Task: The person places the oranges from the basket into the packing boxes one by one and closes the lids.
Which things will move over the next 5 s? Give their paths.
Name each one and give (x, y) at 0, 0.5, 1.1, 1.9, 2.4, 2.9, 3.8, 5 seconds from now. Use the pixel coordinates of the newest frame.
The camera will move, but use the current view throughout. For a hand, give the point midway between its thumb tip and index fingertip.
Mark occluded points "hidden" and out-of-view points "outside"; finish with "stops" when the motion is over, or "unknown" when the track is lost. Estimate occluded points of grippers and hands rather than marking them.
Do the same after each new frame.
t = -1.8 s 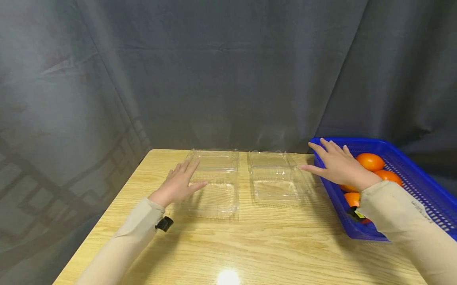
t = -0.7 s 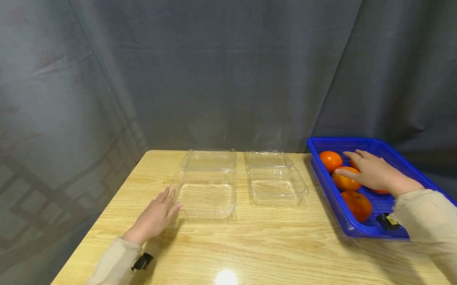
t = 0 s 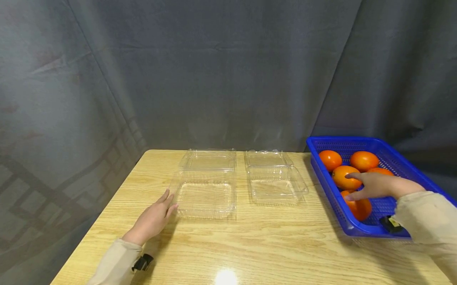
orange: (357, 206) (357, 206) (356, 205) (356, 205) (357, 205) (356, 202) (353, 185) (353, 161)
right hand: (354, 189) (354, 198) (354, 202) (352, 200) (353, 202) (354, 199) (354, 182) (357, 159)

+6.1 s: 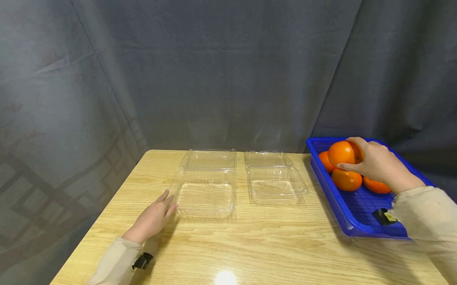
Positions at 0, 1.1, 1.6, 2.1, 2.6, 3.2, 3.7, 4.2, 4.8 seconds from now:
orange: (343, 155) (331, 156) (325, 157) (319, 159) (314, 159) (307, 161) (300, 163) (292, 164) (283, 169)
right hand: (348, 153) (335, 156) (329, 156) (322, 158) (317, 159) (311, 161) (303, 162) (295, 165) (284, 169)

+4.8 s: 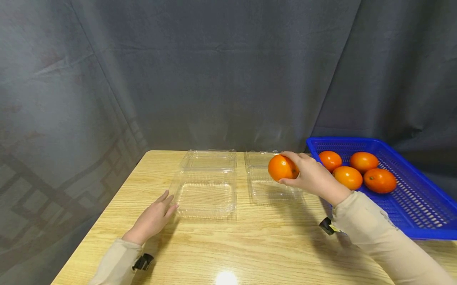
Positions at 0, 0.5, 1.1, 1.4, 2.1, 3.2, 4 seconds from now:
orange: (283, 169) (277, 171) (271, 174) (267, 175) (260, 179) (249, 185) (240, 188)
right hand: (284, 169) (280, 171) (272, 174) (268, 176) (261, 181) (249, 187) (240, 190)

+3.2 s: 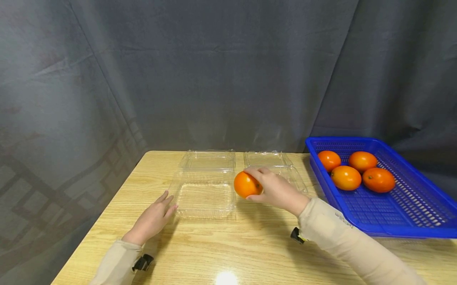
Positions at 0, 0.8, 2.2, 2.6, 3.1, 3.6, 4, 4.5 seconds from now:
orange: (248, 184) (240, 188) (230, 186) (227, 187) (223, 189) (220, 193) stops
right hand: (248, 186) (239, 190) (229, 189) (226, 189) (222, 191) (218, 195) stops

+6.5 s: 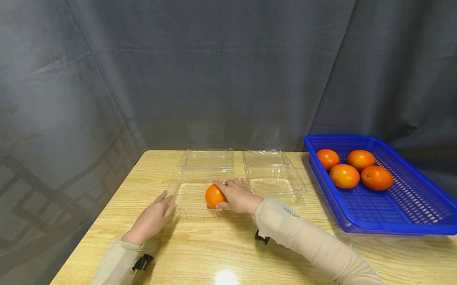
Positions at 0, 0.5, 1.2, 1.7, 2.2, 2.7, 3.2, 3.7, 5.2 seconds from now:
right hand: (215, 197) (215, 196) (215, 197) (214, 197) (215, 196) (219, 195) (225, 194) (236, 188) (263, 177)

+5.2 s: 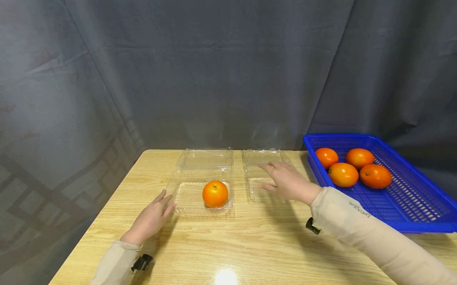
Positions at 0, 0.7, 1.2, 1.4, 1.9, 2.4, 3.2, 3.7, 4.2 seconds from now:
right hand: (262, 176) (274, 171) (284, 166) (286, 165) (296, 161) (306, 158) (320, 154) (330, 155) (335, 157)

